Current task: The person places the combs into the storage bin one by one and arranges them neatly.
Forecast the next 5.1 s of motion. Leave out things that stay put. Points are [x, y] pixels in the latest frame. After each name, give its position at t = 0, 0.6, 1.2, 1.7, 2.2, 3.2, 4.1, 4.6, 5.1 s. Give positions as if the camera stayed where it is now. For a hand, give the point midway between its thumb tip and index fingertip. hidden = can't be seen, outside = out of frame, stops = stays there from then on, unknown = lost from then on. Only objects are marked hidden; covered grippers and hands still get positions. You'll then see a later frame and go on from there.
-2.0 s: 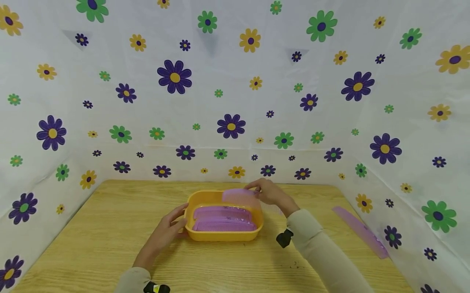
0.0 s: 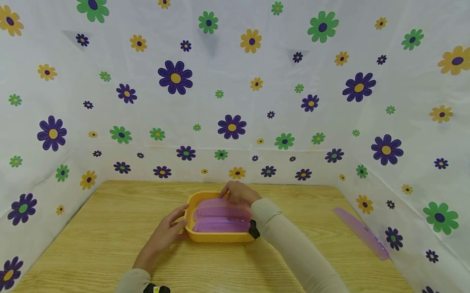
right hand: [227, 198] [227, 199] [226, 203] [233, 200] [262, 201] [328, 210] [349, 219] unknown

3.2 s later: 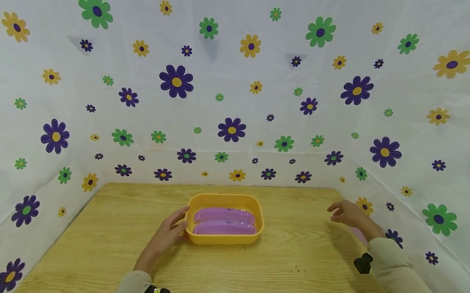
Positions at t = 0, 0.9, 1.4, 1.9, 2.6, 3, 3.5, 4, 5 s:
translucent purple comb: [360, 235] [361, 234] [357, 234] [353, 235] [329, 220] [309, 210] [285, 205] [267, 203] [240, 205]
right hand: [328, 212] [349, 221] unknown

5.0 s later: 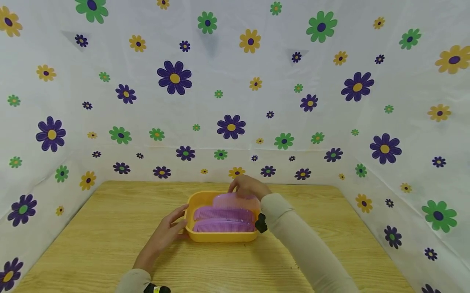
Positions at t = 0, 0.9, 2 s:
translucent purple comb: [239, 203] [227, 207] hidden
right hand: [235, 193] [224, 196] unknown

